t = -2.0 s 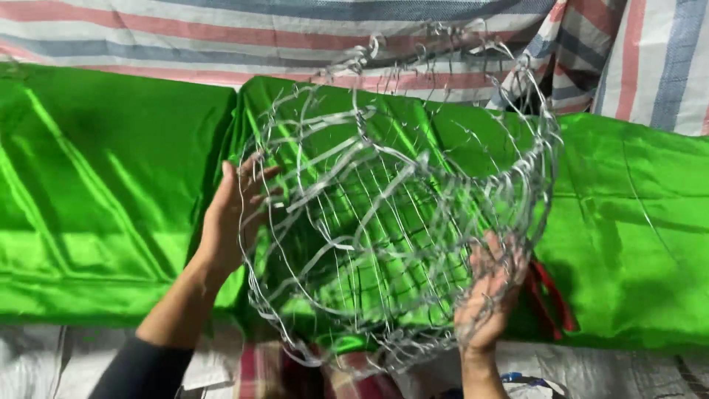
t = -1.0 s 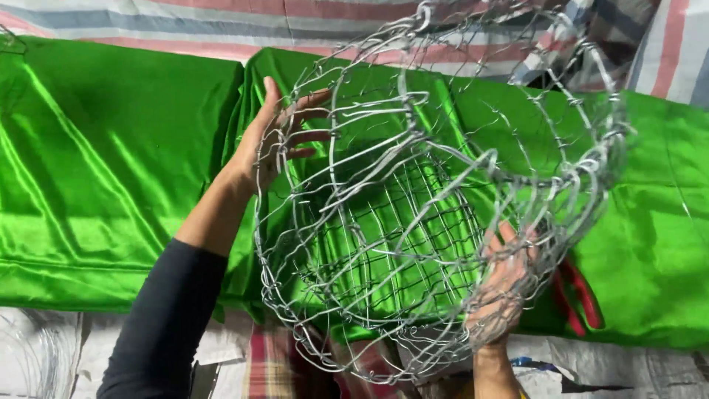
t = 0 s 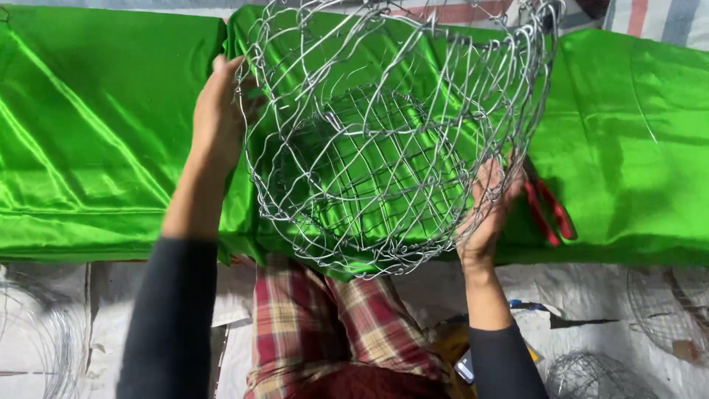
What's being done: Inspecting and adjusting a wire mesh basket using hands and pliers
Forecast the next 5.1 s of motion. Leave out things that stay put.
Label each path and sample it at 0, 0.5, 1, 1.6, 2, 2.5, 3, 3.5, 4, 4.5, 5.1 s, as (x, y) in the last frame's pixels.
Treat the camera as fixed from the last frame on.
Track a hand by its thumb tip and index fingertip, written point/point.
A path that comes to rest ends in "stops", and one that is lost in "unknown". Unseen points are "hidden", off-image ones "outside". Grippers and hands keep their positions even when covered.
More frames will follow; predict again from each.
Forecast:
wire mesh basket: (393, 127) (398, 127) (391, 133) (392, 129) (391, 125) (406, 120) (412, 121) (409, 115) (428, 115) stops
left hand: (226, 69)/(256, 68) (372, 292)/(341, 255) (364, 265)/(361, 246) (327, 264)/(312, 246) (297, 235)/(281, 203) (249, 201)/(246, 164) (298, 265)/(269, 236) (325, 250)/(276, 211) (305, 217)/(272, 173) (317, 229)/(260, 190) (311, 210)/(270, 163)
right hand: (502, 188)/(512, 155) (416, 280)/(464, 244) (387, 264)/(425, 229) (462, 247)/(489, 229) (503, 194)/(509, 143) (462, 240)/(529, 187) (520, 233)/(536, 189) (524, 207)/(518, 162) (510, 225)/(518, 203) (501, 234)/(494, 200) (546, 203)/(576, 152)

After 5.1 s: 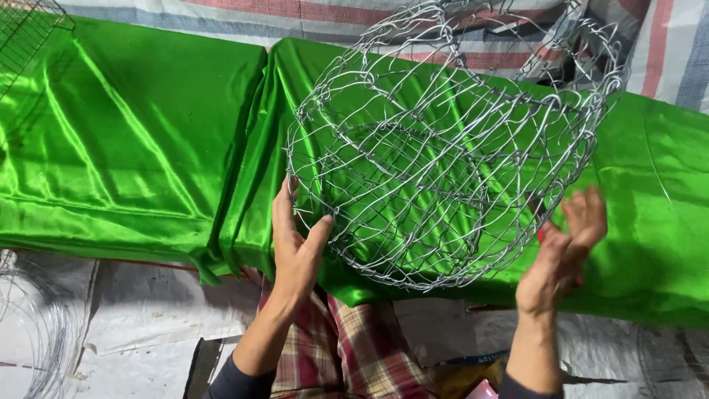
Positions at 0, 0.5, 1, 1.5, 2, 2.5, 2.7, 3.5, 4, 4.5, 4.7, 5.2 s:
wire mesh basket: (445, 146) (456, 145) (445, 149) (495, 155) (495, 165) (520, 159) (489, 160) (447, 155) (434, 160) (437, 151) (434, 152) (430, 153)
left hand: (328, 222)/(294, 175) (329, 228)/(292, 177) (269, 113)/(282, 104) (339, 43)/(360, 63) (336, 39)/(350, 55) (384, 23)/(383, 31) (344, 43)/(362, 61) (290, 67)/(328, 85) (285, 51)/(326, 63) (262, 163)/(282, 142) (269, 168)/(284, 143) (262, 158)/(289, 148)
right hand: (560, 235)/(590, 189) (530, 229)/(560, 174) (525, 222)/(549, 190) (547, 250)/(571, 201) (578, 243)/(573, 205) (577, 242)/(588, 199) (568, 256)/(573, 196) (538, 206)/(551, 196) (512, 212)/(549, 192) (521, 259)/(532, 226) (515, 259)/(527, 230) (534, 222)/(510, 205)

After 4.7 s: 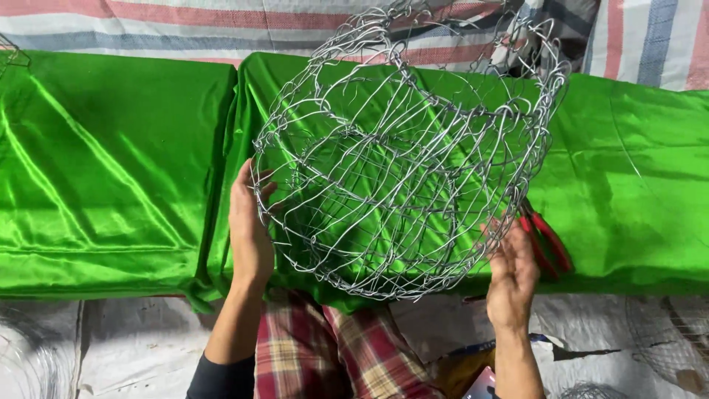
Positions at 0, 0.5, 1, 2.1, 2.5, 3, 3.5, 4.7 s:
wire mesh basket: (408, 155) (405, 156) (405, 151) (492, 158) (499, 161) (503, 162) (497, 151) (486, 161)
left hand: (242, 191)/(257, 163) (235, 182)/(264, 166) (230, 181)/(263, 169) (290, 130)/(306, 119) (318, 151)/(315, 132) (236, 125)/(277, 98) (246, 210)/(228, 195) outside
right hand: (497, 251)/(506, 221) (512, 213)/(488, 198) (502, 216)/(486, 205) (694, 248)/outside (567, 201)/(620, 136) outside/(692, 196) outside/(700, 196) (689, 212)/(672, 216)

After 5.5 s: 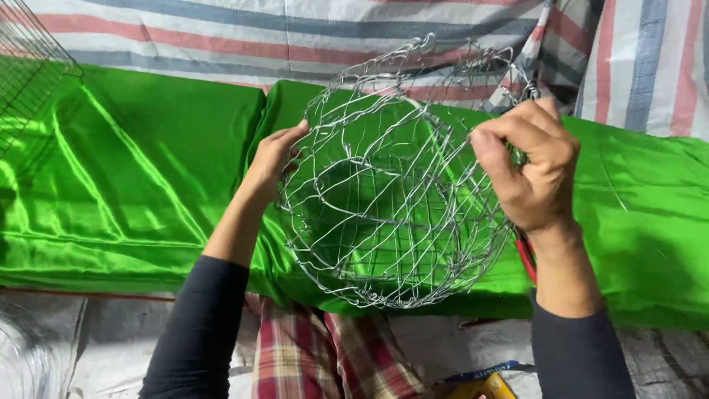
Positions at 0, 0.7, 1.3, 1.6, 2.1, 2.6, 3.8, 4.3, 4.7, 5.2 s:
wire mesh basket: (410, 177) (416, 176) (414, 171) (428, 164) (432, 165) (422, 162) (424, 170) (420, 176) (420, 173) (419, 169)
left hand: (299, 124)/(307, 131) (301, 121)/(311, 140) (273, 126)/(290, 138) (279, 132)/(308, 147) (279, 140)/(305, 153) (276, 139)/(296, 162) (293, 253)/(310, 234) (300, 263)/(320, 255) (297, 260)/(319, 239) (307, 259)/(314, 227)
right hand: (477, 140)/(474, 144) (496, 180)/(478, 168) (501, 183)/(485, 174) (531, 208)/(495, 197) (539, 232)/(514, 208) (530, 229)/(507, 211) (524, 258)/(516, 239) (511, 267)/(508, 244) (500, 272)/(503, 240) (499, 270)/(497, 239)

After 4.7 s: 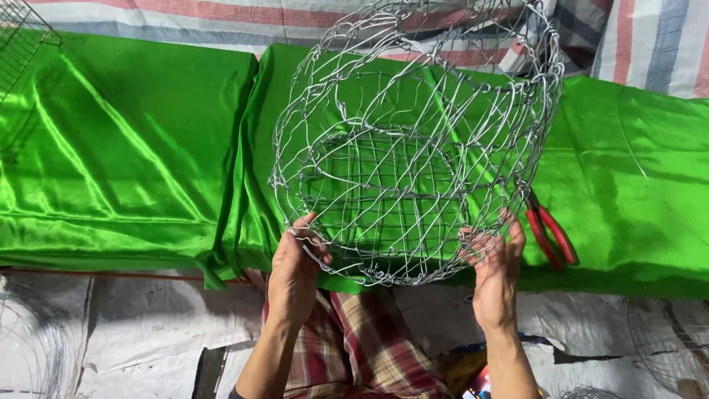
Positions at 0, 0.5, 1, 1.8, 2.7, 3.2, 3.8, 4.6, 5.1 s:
wire mesh basket: (415, 142) (414, 138) (414, 137) (407, 141) (409, 143) (407, 142) (401, 137) stops
left hand: (288, 235)/(311, 214) (298, 234)/(306, 202) (313, 232)/(298, 198) (374, 277)/(358, 247) (365, 270)/(359, 253) (353, 260)/(358, 257) (351, 260)/(355, 254) (355, 263)/(356, 258) (291, 230)/(270, 201)
right hand: (499, 244)/(503, 213) (498, 243)/(497, 212) (498, 245)/(498, 212) (400, 288)/(411, 258) (398, 273)/(397, 264) (392, 269)/(397, 265) (400, 276)/(401, 269) (419, 267)/(414, 269) (527, 190)/(503, 170)

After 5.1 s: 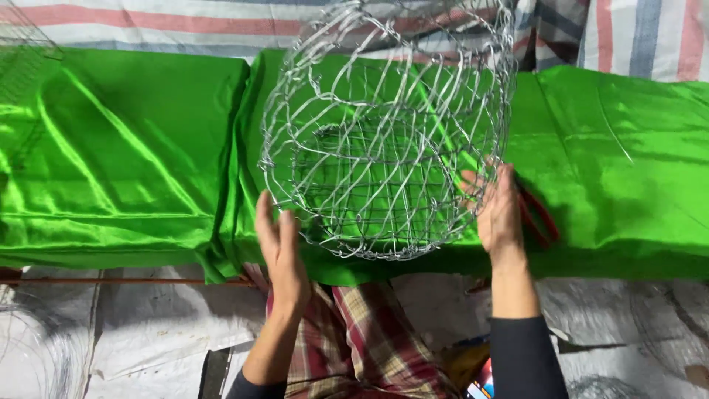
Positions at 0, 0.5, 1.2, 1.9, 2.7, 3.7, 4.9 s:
wire mesh basket: (388, 131) (409, 112) (402, 124) (516, 153) (450, 133) (395, 130) (389, 115)
left hand: (287, 218)/(267, 194) (259, 158)/(259, 125) (243, 146)/(252, 113) (321, 123)/(306, 109) (284, 192)/(268, 166) (373, 239)/(367, 217) (289, 162)/(263, 147)
right hand: (512, 172)/(490, 157) (495, 216)/(483, 179) (443, 238)/(467, 195) (555, 244)/(545, 233) (490, 218)/(501, 189) (397, 237)/(421, 219) (494, 144)/(473, 131)

